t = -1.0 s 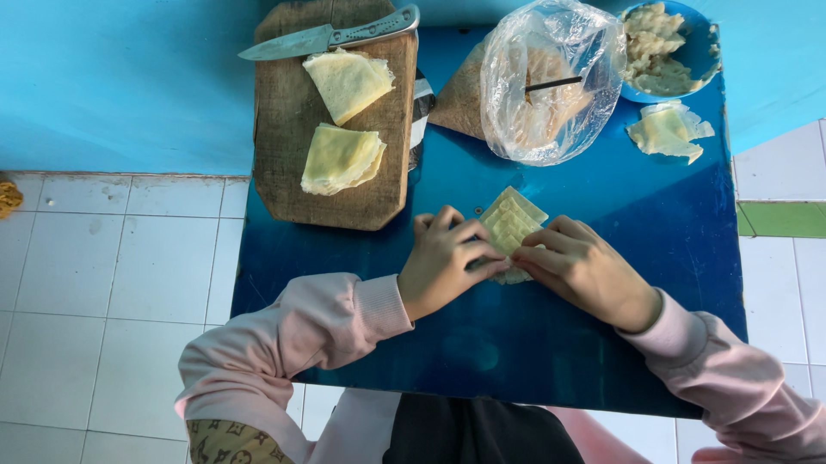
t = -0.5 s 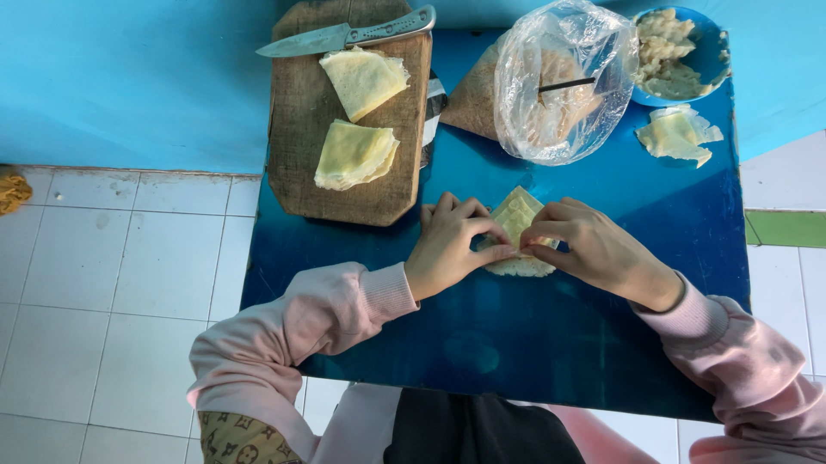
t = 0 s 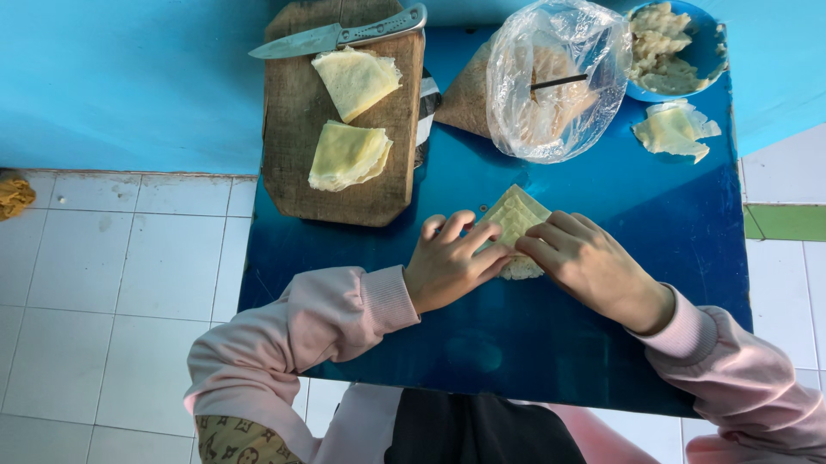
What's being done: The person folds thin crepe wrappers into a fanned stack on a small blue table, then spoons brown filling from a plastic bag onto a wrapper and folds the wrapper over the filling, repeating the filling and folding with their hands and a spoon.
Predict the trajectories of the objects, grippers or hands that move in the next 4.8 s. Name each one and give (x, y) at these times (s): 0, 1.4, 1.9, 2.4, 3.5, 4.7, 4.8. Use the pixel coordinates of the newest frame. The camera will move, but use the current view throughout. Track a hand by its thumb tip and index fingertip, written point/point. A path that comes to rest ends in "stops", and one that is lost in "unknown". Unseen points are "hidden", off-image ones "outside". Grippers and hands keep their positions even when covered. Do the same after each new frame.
fanned pale yellow crepe wrappers: (518, 229) (518, 229) (518, 228) (514, 228) (515, 231) (483, 242) (483, 242)
small pale wrapper scrap: hidden hidden hidden hidden (509, 198) (580, 408) (571, 401)
left hand: (508, 260)/(500, 251) (506, 241)/(509, 227) (505, 237)/(506, 215) (505, 250)/(502, 239) (493, 247)/(495, 234) (485, 307)/(486, 312) (486, 308)/(487, 313)
right hand: (536, 262)/(522, 245) (532, 244)/(524, 228) (537, 246)/(525, 228) (529, 238)/(527, 221) (528, 206)/(526, 191) (592, 418)/(580, 401) (576, 398)/(566, 388)

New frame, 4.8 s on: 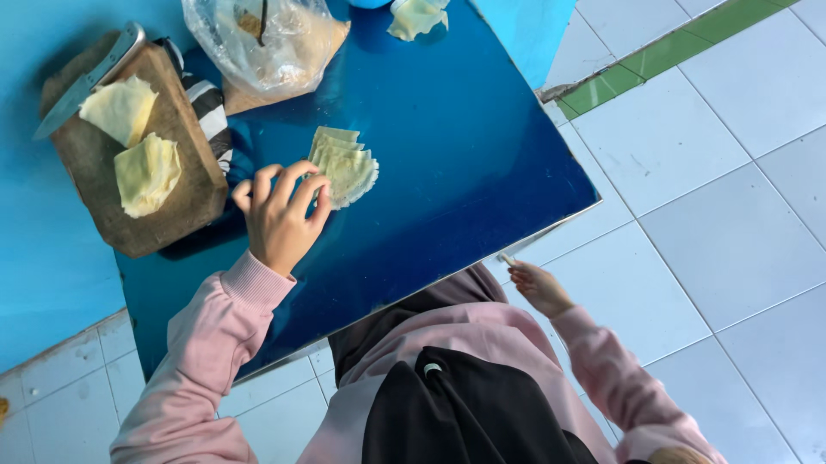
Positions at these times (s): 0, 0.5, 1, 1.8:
left hand: (323, 184)/(322, 186) (332, 186)/(332, 186) (329, 183)/(328, 183) (296, 157)/(289, 147)
right hand: (508, 253)/(499, 252) (473, 228)/(467, 219) (488, 250)/(476, 239) (360, 65)/(336, 54)

